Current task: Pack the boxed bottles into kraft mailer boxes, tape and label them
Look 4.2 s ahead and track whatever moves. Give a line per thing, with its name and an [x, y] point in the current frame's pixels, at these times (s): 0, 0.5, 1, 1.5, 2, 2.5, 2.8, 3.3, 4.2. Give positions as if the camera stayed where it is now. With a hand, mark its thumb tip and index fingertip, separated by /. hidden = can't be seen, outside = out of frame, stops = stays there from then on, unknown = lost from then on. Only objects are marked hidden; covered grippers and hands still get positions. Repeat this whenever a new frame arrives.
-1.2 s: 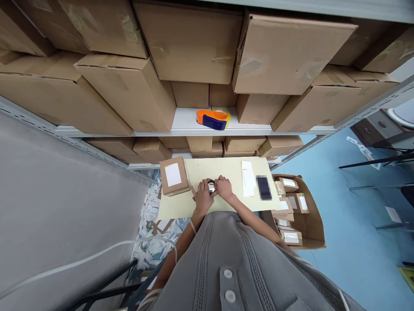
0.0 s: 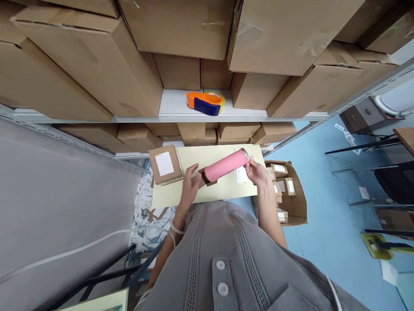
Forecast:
green and white bottle carton: [202, 179] [209, 189] stops
pink bottle: [226, 165] [218, 166] [220, 168] [217, 168] [203, 163] [213, 161] [216, 167] [213, 177] [209, 181]
left hand: [202, 176]/[200, 166] [206, 172]/[205, 170] [198, 170]/[203, 163] [218, 179]/[216, 164] [209, 167]/[203, 165] [204, 171]/[201, 168] [193, 168]/[191, 154] [203, 165]/[201, 166] [190, 175]/[197, 185]
right hand: [247, 159]/[250, 157] [250, 158]/[244, 158] [236, 165]/[235, 160] [218, 181]/[214, 182] [220, 172]/[213, 173] [228, 167]/[221, 170] [224, 174]/[216, 184] [232, 174]/[225, 174] [220, 182]/[219, 168]

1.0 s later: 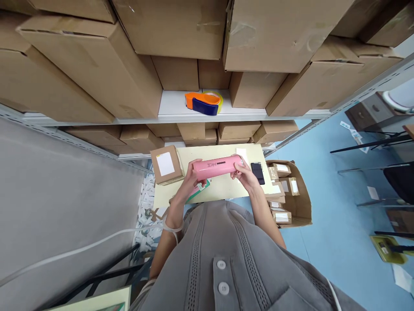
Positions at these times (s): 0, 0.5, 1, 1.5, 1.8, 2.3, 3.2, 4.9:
green and white bottle carton: [197, 189] [197, 189] [197, 189] [197, 189] [197, 189] [197, 189] [197, 189] [192, 173]
pink bottle: [218, 167] [215, 167] [201, 163] [211, 160] [215, 166] [212, 176] [208, 180] hidden
left hand: [196, 169]/[201, 162] [216, 178]/[214, 163] [207, 166]/[202, 164] [202, 170]/[200, 167] [191, 168]/[189, 154] [201, 165]/[200, 166] [189, 175]/[196, 185] [185, 178]/[182, 183]
right hand: [234, 164]/[233, 159] [217, 180]/[213, 181] [218, 171]/[212, 173] [226, 166]/[220, 169] [223, 174]/[214, 183] [231, 173]/[224, 173] [218, 181]/[217, 167] unknown

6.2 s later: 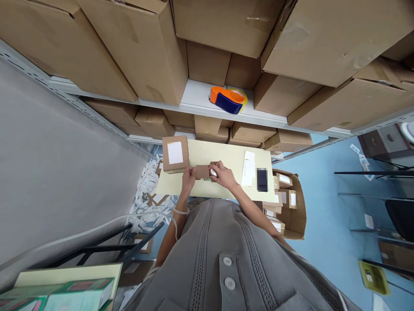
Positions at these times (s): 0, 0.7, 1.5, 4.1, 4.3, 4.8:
labeled kraft mailer box: [175, 153] [175, 153] [175, 153] [228, 151] [278, 172] [352, 212]
left hand: [197, 167]/[194, 171] [196, 167]/[193, 172] [217, 173]/[213, 165] unknown
right hand: [212, 176]/[210, 167] [216, 180]/[214, 162] [217, 181]/[216, 166] [240, 175]/[253, 163] [291, 196]/[298, 188] [353, 228]/[351, 228]

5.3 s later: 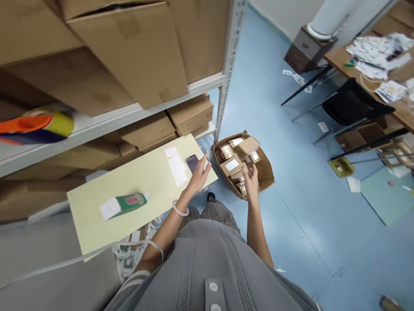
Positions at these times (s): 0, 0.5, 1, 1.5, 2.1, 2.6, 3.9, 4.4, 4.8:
green and white bottle carton: [124, 205] [124, 205] [125, 204] [127, 202] [130, 200] [129, 200] [146, 197] stops
left hand: [211, 165]/[209, 153] [122, 206]/[126, 193] [69, 237]/[76, 228] [107, 218]/[103, 204] [114, 205]/[102, 201] [98, 217]/[110, 208] [133, 203]/[133, 195] stops
right hand: [245, 168]/[254, 164] [170, 178]/[184, 163] [102, 220]/[116, 197] [114, 215]/[128, 196] [133, 203]/[142, 189] [105, 218]/[113, 197] [126, 216]/[131, 190] [128, 203]/[133, 196] [127, 200]/[136, 196]

